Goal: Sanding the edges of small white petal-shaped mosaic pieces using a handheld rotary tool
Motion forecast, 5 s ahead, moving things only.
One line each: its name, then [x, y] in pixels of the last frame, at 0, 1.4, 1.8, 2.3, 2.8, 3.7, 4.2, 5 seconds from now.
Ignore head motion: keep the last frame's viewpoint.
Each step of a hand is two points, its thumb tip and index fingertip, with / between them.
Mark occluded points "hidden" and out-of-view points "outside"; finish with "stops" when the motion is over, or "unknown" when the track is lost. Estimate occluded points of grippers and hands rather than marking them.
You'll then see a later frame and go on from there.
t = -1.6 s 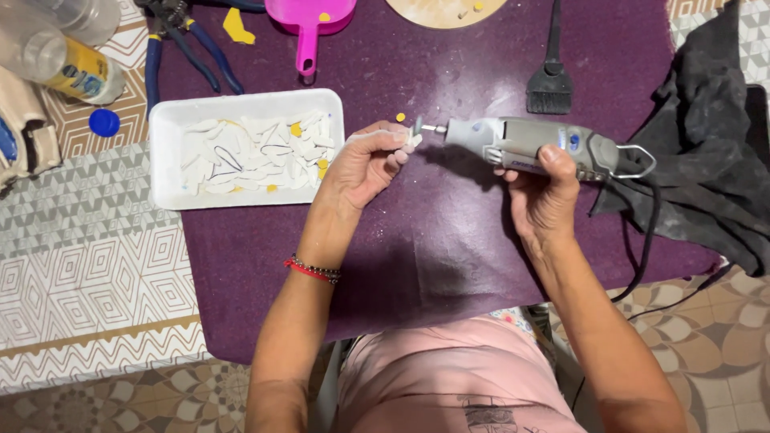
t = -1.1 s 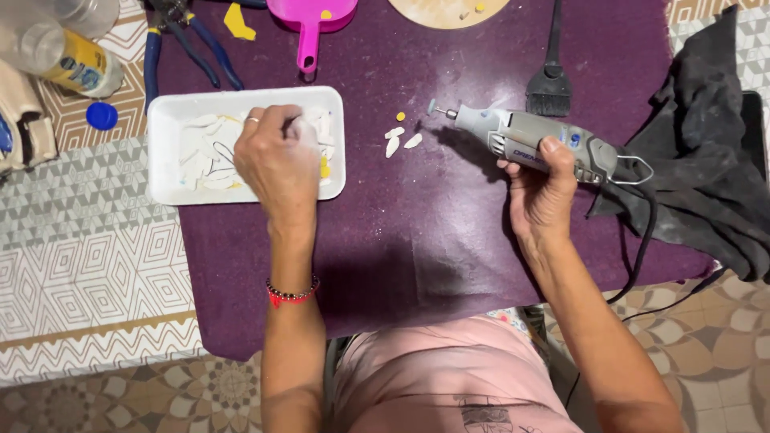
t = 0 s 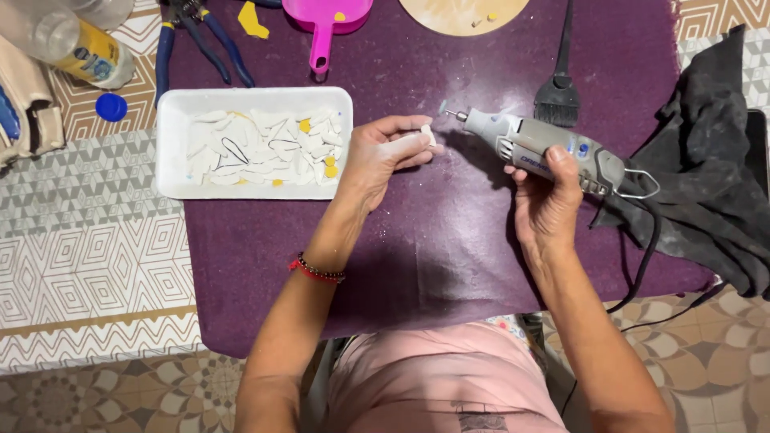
left hand: [430, 141]/[428, 121] [433, 140]/[424, 132] [430, 140]/[423, 131] [429, 139]/[422, 131] [428, 137]/[421, 129] [422, 135]/[417, 125] [417, 130]/[414, 123] [414, 129]/[414, 134]
right hand: [551, 147]/[544, 145] [551, 142]/[545, 142] [544, 142]/[539, 144] [543, 144]/[537, 145] [540, 146]/[533, 147] [546, 142]/[539, 144] [537, 159]/[549, 150] [521, 153]/[540, 144]

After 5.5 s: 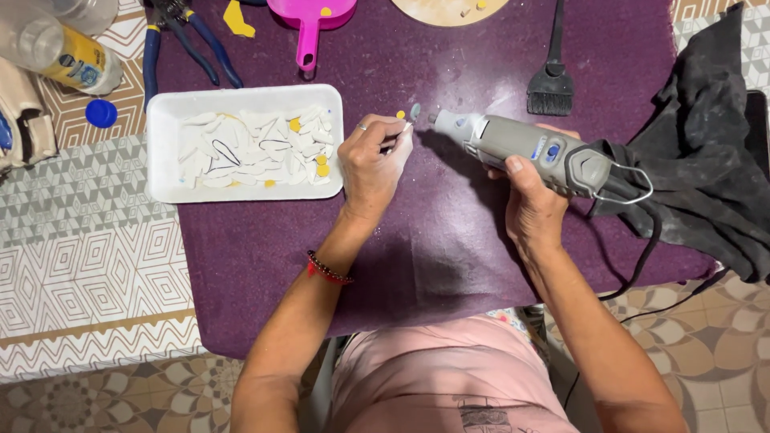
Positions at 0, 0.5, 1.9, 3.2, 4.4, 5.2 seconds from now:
gray rotary tool: [525, 147] [528, 144] [528, 142] [538, 139] [523, 145] [531, 147]
left hand: [404, 127]/[404, 129] [404, 125]/[404, 127] [404, 124]/[401, 127] [423, 137]/[419, 125] [412, 139]/[384, 113] [410, 138]/[381, 112]
right hand: [503, 148]/[528, 135] [513, 146]/[532, 137] [512, 148]/[527, 140] [550, 137]/[535, 132] [528, 150]/[515, 145] [538, 150]/[525, 141]

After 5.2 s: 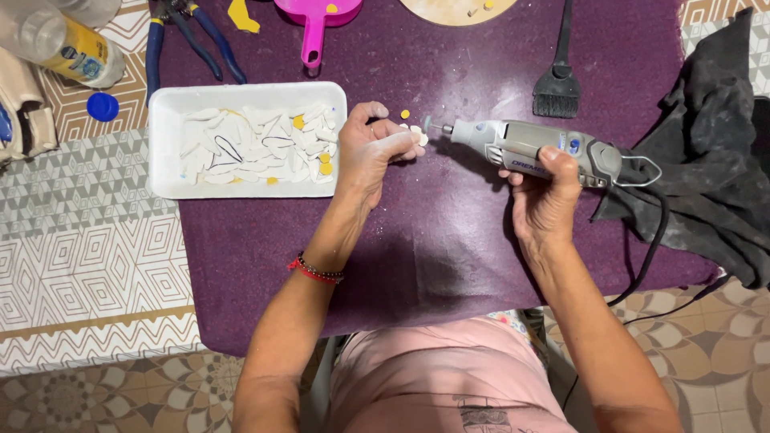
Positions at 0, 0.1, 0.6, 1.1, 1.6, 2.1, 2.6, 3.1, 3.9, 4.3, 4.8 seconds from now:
left hand: [415, 138]/[386, 111] [416, 139]/[386, 112] [416, 142]/[387, 112] [418, 146]/[389, 112] [420, 149]/[393, 114] [422, 149]/[393, 114] [424, 152]/[395, 114] [421, 151]/[393, 112] [420, 150]/[393, 112] [417, 145]/[394, 111] [418, 136]/[415, 126]

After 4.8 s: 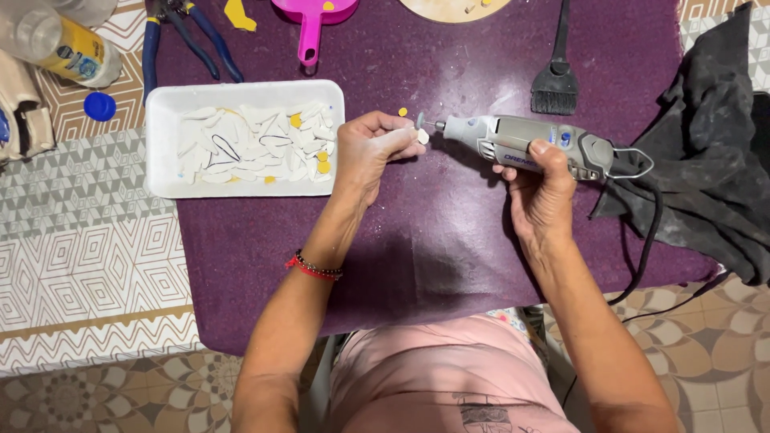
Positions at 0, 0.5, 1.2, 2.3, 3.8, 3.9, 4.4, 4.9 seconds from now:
white petal-shaped mosaic piece: [421, 136] [420, 133] [418, 130] [415, 118] stops

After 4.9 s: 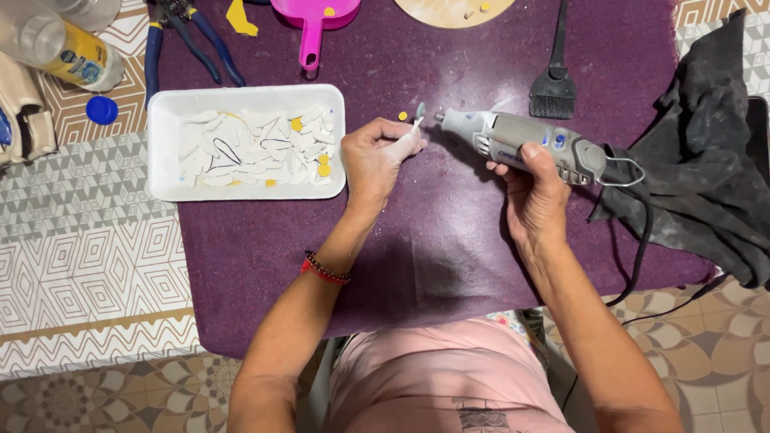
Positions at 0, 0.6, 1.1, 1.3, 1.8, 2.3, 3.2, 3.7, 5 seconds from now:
left hand: [419, 135]/[414, 130] [419, 133]/[414, 126] [418, 130]/[413, 126] [420, 130]/[413, 125] [419, 132]/[414, 126] [419, 132]/[414, 127] [409, 130]/[402, 112] [416, 132]/[411, 124] [408, 131]/[388, 96]
right hand: [524, 144]/[522, 149] [526, 143]/[525, 146] [524, 146]/[520, 147] [528, 144]/[524, 146] [529, 144]/[524, 146] [529, 143]/[526, 145] [540, 137]/[534, 137] [533, 141]/[526, 139] [529, 147]/[523, 146]

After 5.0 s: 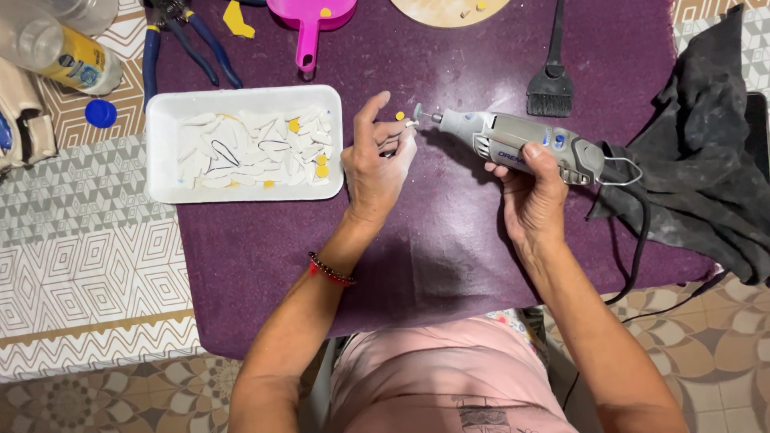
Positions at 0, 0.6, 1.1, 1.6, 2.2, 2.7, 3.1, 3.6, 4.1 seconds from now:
gray rotary tool: [523, 143] [529, 141] [536, 158] [528, 158] [526, 157] [531, 157] [532, 156] [546, 149] [544, 147]
white petal-shaped mosaic piece: [410, 124] [425, 138] [425, 149] [419, 149] [416, 146] [415, 140] [416, 137] [414, 120] [423, 130]
left hand: [404, 131]/[383, 95] [422, 142]/[415, 123] [419, 148]/[401, 115] [412, 147]/[394, 118] [410, 143]/[392, 117] [409, 138]/[410, 121] [409, 135]/[409, 121] [415, 129]/[413, 113] [415, 125]/[414, 123]
right hand: [525, 146]/[519, 145] [540, 140]/[531, 136] [547, 160]/[533, 152] [538, 167]/[526, 160] [531, 167]/[520, 161] [540, 165]/[525, 154] [542, 164]/[528, 153] [568, 153]/[556, 143] [565, 149]/[554, 146]

